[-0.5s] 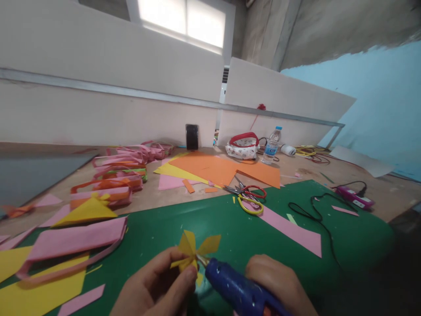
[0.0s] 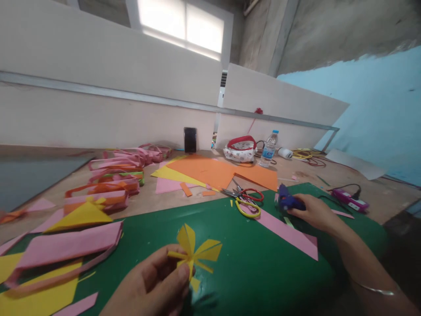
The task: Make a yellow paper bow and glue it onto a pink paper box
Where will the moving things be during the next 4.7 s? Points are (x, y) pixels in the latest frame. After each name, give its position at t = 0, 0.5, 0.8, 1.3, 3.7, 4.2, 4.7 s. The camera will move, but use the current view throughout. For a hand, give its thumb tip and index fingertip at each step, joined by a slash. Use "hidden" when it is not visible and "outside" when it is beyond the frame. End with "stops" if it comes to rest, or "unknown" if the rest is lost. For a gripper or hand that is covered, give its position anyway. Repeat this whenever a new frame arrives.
yellow paper bow: hidden (218, 267) (215, 268) (218, 266) (208, 269) (202, 269) (195, 268)
blue hot glue gun: (289, 201) (294, 210) (294, 210) (294, 210) (294, 210) (297, 204) (297, 195)
right hand: (290, 207)/(292, 203) (238, 265)/(228, 272) (237, 260)/(225, 277) (234, 265)/(225, 278) (217, 273)/(210, 238) (294, 209)/(287, 204) (302, 203)/(301, 198)

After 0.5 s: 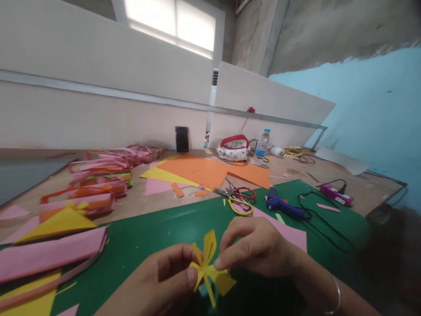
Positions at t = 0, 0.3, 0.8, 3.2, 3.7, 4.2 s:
yellow paper bow: (206, 269) (204, 269) (206, 267) (197, 270) (191, 271) (183, 271)
blue hot glue gun: (284, 206) (284, 206) (284, 206) (284, 206) (285, 201) (287, 192)
left hand: (206, 272)/(205, 266) (207, 269)/(203, 267) (210, 262)/(207, 265) unknown
right hand: (226, 264)/(217, 272) (225, 259)/(213, 277) (222, 264)/(213, 279) (206, 274)/(200, 239) (283, 206)/(277, 201) (292, 199)/(290, 194)

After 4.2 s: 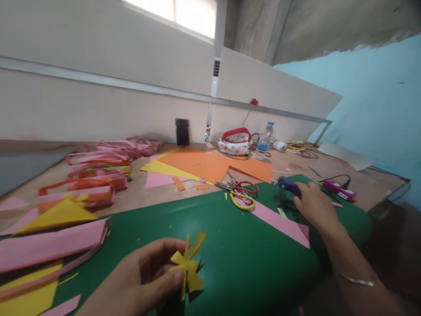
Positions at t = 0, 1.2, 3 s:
blue hot glue gun: (291, 187) (229, 272) (316, 199)
right hand: (296, 194)/(294, 189) (245, 294)/(242, 284) (327, 209)/(318, 195)

